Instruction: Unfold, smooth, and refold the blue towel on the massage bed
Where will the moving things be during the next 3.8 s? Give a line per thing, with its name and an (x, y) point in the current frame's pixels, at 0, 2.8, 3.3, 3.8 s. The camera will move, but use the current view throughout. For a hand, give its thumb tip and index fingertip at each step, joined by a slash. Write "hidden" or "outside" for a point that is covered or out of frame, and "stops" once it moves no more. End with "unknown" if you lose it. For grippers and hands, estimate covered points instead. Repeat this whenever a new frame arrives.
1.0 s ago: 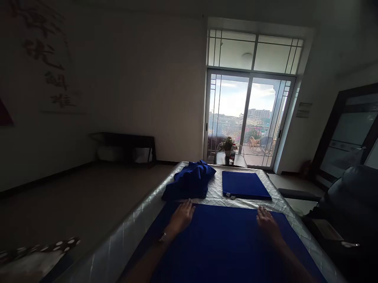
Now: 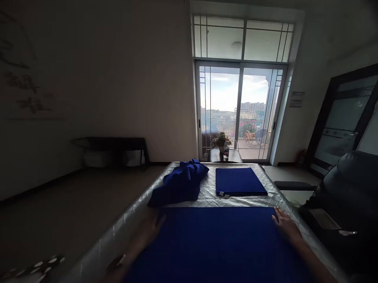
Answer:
blue towel: (216, 245) (189, 243) (175, 244) (172, 236)
right hand: (274, 217)/(275, 208) (163, 208)/(159, 209) (164, 198)/(162, 197) (229, 188)/(227, 185)

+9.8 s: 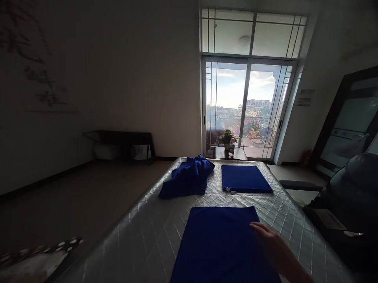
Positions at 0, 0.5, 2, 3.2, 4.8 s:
right hand: (256, 235)/(244, 230) (246, 220)/(247, 209) (247, 219)/(248, 208) (162, 245)/(166, 256) unknown

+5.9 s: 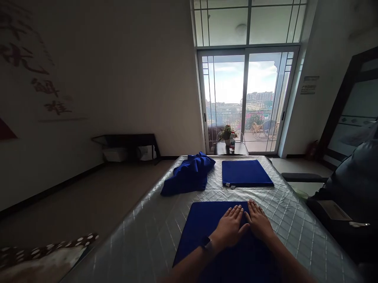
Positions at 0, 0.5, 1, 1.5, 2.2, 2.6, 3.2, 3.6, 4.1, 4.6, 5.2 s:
left hand: (247, 225)/(244, 209) (227, 213)/(223, 202) (208, 210)/(203, 199) (207, 210)/(202, 200) (255, 220)/(252, 207) (230, 212)/(225, 201) (206, 209)/(200, 199) (207, 209)/(200, 200) (207, 209)/(201, 200) (206, 209)/(202, 200) (192, 203)/(195, 202)

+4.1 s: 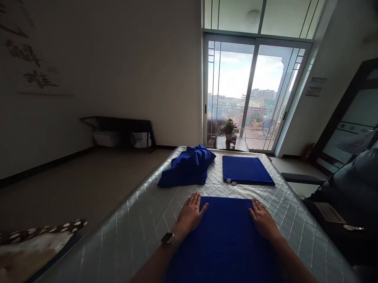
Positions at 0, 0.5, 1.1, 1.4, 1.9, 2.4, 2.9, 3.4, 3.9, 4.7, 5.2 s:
blue towel: (224, 239) (224, 239) (223, 237) (223, 237) (225, 236) (226, 235) (228, 235) (227, 236) (227, 235) (226, 236) (231, 230)
left hand: (207, 205)/(201, 194) (207, 205)/(202, 195) (192, 197)/(194, 196) (192, 198)/(194, 198) (193, 199)/(195, 198) (195, 193)/(193, 191) (196, 192)/(194, 189) (198, 196)/(197, 190) (191, 190)/(189, 185) (188, 188)/(186, 185) (150, 199)/(141, 196)
right hand: (250, 210)/(251, 200) (247, 211)/(248, 199) (253, 207)/(251, 198) (254, 208)/(251, 200) (255, 203)/(253, 199) (264, 198)/(263, 196) (268, 199)/(266, 199) (262, 204)/(261, 201) (271, 201)/(270, 197) (273, 199)/(272, 196) (304, 202)/(305, 197)

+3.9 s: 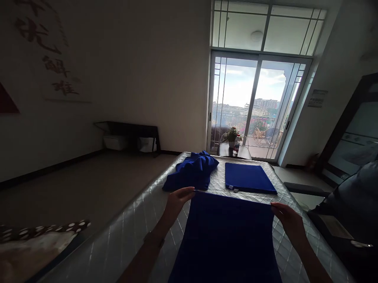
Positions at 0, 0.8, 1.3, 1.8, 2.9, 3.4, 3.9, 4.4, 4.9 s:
blue towel: (229, 239) (228, 239) (234, 227) (232, 249) (225, 240) stops
left hand: (196, 194)/(194, 190) (193, 191)/(191, 189) (163, 197)/(156, 194) (174, 190)/(171, 187) (197, 201)/(200, 200) (253, 215)/(251, 208) (224, 209)/(218, 199) (209, 206)/(203, 197) (209, 206)/(203, 197)
right hand: (272, 209)/(272, 205) (274, 206)/(274, 204) (302, 208)/(303, 204) unknown

